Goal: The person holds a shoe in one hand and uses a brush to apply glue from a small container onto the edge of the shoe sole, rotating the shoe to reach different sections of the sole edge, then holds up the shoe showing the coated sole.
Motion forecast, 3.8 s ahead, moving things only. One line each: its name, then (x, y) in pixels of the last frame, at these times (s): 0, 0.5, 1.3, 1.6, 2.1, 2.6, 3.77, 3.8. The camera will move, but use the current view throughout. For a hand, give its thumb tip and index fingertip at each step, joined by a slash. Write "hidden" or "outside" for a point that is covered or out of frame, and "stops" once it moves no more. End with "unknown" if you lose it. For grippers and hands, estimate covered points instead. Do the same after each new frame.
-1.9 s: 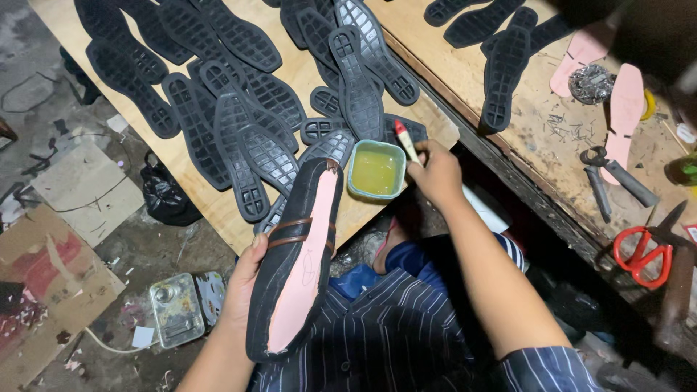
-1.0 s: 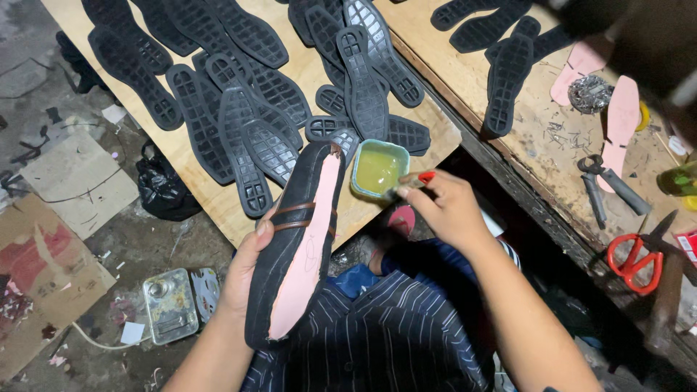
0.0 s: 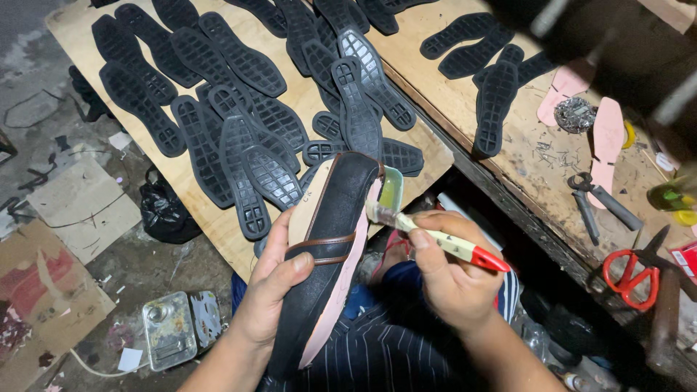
black shoe with brown-trimmed strap and pink underside: (321, 261) (322, 260) (328, 263) (328, 264) (327, 262) (328, 259) (328, 251) (329, 248)
cream glue brush with red tip: (438, 237) (437, 230) (441, 236) (436, 240) (426, 251) (432, 250) (417, 274) (413, 280)
right hand: (420, 236)/(424, 220) (421, 234)/(429, 212) (423, 237)/(427, 219) (418, 242)/(419, 224) (409, 255)/(408, 236) (415, 255)/(416, 238) (395, 275)/(400, 256) (391, 280)/(398, 261)

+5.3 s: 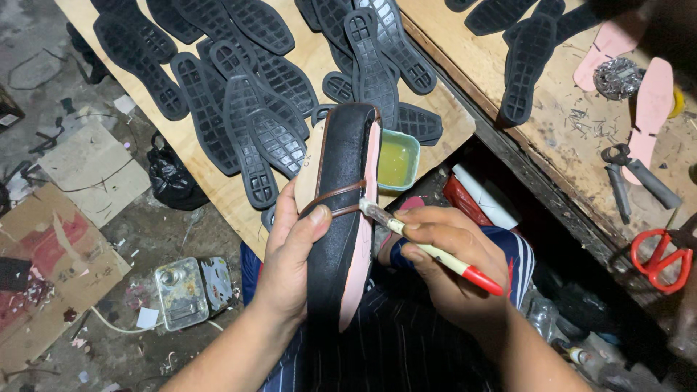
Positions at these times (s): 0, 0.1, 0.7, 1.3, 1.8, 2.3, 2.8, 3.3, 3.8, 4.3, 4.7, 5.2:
black shoe with brown-trimmed strap and pink underside: (338, 215) (339, 213) (345, 218) (339, 213) (318, 210) (301, 213) (321, 208) (335, 202) (331, 200) (337, 205) (333, 202) (329, 200)
cream glue brush with red tip: (431, 249) (426, 252) (446, 234) (426, 249) (447, 164) (429, 144) (467, 183) (447, 208) (434, 231) (435, 230) (430, 232) (442, 247)
left hand: (321, 210)/(321, 171) (321, 209)/(319, 170) (326, 211)/(327, 174) (321, 206)/(322, 172) (302, 208)/(298, 172) (257, 203)/(314, 188) (292, 203)/(325, 183) (321, 214)/(327, 173) (323, 214)/(316, 172) (319, 211)/(328, 179) (320, 210)/(325, 183) (317, 211)/(321, 178)
right hand: (404, 250)/(413, 230) (399, 251)/(408, 232) (423, 240)/(424, 223) (400, 250)/(408, 230) (430, 175)/(433, 163) (416, 151)/(425, 141) (463, 183)/(458, 174) (430, 213)/(435, 194) (413, 233)/(417, 214) (415, 235)/(419, 217) (411, 236)/(414, 219) (418, 249)/(423, 230)

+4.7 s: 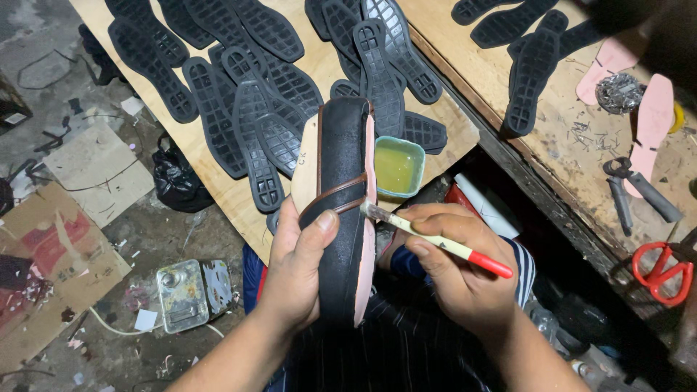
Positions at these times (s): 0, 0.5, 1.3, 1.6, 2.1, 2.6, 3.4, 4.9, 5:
black shoe with brown-trimmed strap and pink underside: (340, 207) (336, 204) (333, 195) (347, 197) (349, 195) (348, 192) stops
cream glue brush with red tip: (436, 238) (447, 254) (443, 279) (468, 242) (456, 244) (453, 252) (463, 248) (456, 248) (454, 250)
left hand: (327, 214)/(332, 188) (324, 215)/(328, 183) (329, 213)/(318, 166) (340, 220)/(332, 166) (346, 223)/(327, 162) (345, 218)/(327, 162) (342, 217)/(330, 160) (345, 213)/(327, 163) (344, 211)/(327, 163)
right hand: (416, 243)/(420, 226) (423, 256)/(428, 237) (407, 281)/(412, 271) (421, 237)/(426, 217) (412, 237)/(416, 219) (409, 248)/(413, 230) (417, 240)/(424, 221) (411, 240)/(415, 222) (409, 244)/(414, 226)

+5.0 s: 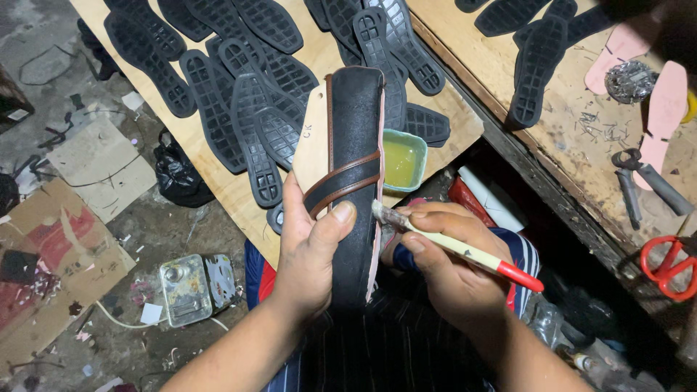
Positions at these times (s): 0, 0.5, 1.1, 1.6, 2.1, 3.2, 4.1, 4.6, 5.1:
black shoe with brown-trimmed strap and pink underside: (344, 183) (342, 183) (347, 188) (342, 186) (345, 194) (338, 194) (343, 197) (339, 195) (353, 200)
cream glue brush with red tip: (456, 246) (460, 291) (459, 242) (455, 260) (466, 254) (447, 291) (453, 263) (447, 288) (456, 242)
left hand: (343, 206)/(327, 158) (339, 200)/(327, 158) (347, 203)/(334, 157) (340, 195)/(334, 163) (341, 195)/(339, 168) (335, 188)/(331, 175) (338, 186)/(335, 174) (337, 184)/(334, 182) (343, 201)/(335, 160)
right hand: (410, 239)/(415, 221) (407, 275)/(418, 259) (416, 237)/(420, 219) (408, 251)/(415, 234) (417, 244)/(426, 229) (397, 279)/(407, 261) (404, 254)/(415, 236) (398, 279)/(408, 264) (414, 243)/(418, 228)

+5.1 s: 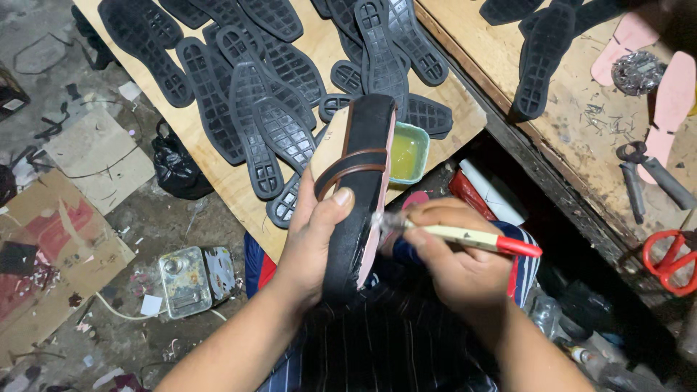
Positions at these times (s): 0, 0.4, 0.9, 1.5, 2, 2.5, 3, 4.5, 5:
black shoe with brown-trimmed strap and pink underside: (354, 193) (337, 224) (348, 222) (282, 223) (282, 212) (343, 195) (339, 193) stops
cream glue brush with red tip: (457, 235) (530, 157) (491, 160) (421, 148) (435, 172) (466, 230) (466, 262) (463, 276) (460, 253)
left hand: (343, 193)/(335, 152) (270, 168)/(386, 192) (378, 302)/(388, 214) (309, 265)/(300, 213) (325, 235)/(271, 172) (366, 204)/(330, 164) (381, 230)/(336, 176) (369, 227)/(337, 170) (373, 228)/(340, 169)
right hand: (415, 236)/(419, 221) (524, 154)/(530, 122) (486, 155)/(487, 125) (410, 157)/(416, 143) (425, 170)/(429, 162) (450, 233)/(456, 212) (441, 260)/(447, 243) (432, 278)/(437, 261) (433, 254)/(440, 239)

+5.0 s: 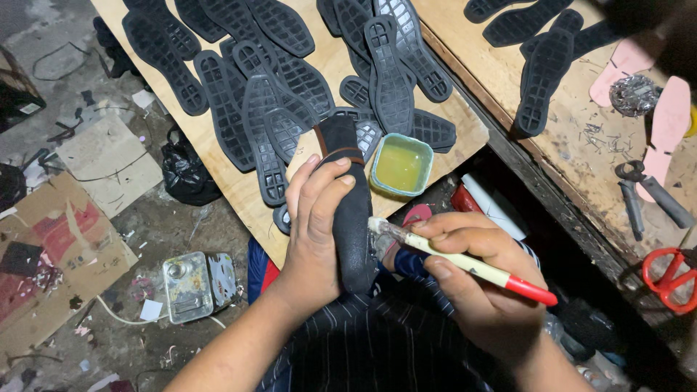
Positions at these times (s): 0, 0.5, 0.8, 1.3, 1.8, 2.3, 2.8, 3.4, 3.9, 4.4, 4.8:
black shoe with brown-trimmed strap and pink underside: (344, 200) (342, 199) (343, 200) (344, 200) (344, 201) (345, 201) (349, 217) (354, 223) (353, 226) stops
cream glue brush with red tip: (462, 261) (461, 284) (467, 295) (462, 284) (459, 294) (459, 290) (463, 300) (456, 286) (464, 301) (454, 288) (453, 300)
left hand: (377, 237)/(348, 177) (375, 233)/(342, 172) (370, 232)/(341, 172) (386, 243)/(343, 173) (385, 243)/(341, 171) (383, 242)/(341, 170) (364, 245)/(340, 173) (372, 252)/(347, 177) (367, 256)/(348, 178) (374, 264)/(353, 185) (386, 239)/(354, 186)
right hand: (436, 262)/(443, 247) (430, 283)/(439, 267) (432, 287)/(443, 274) (431, 279)/(438, 264) (428, 283)/(439, 272) (424, 278)/(437, 271) (425, 288)/(440, 282) (425, 282)/(436, 266) (429, 292)/(443, 280) (421, 280)/(435, 268) (419, 291)/(431, 284)

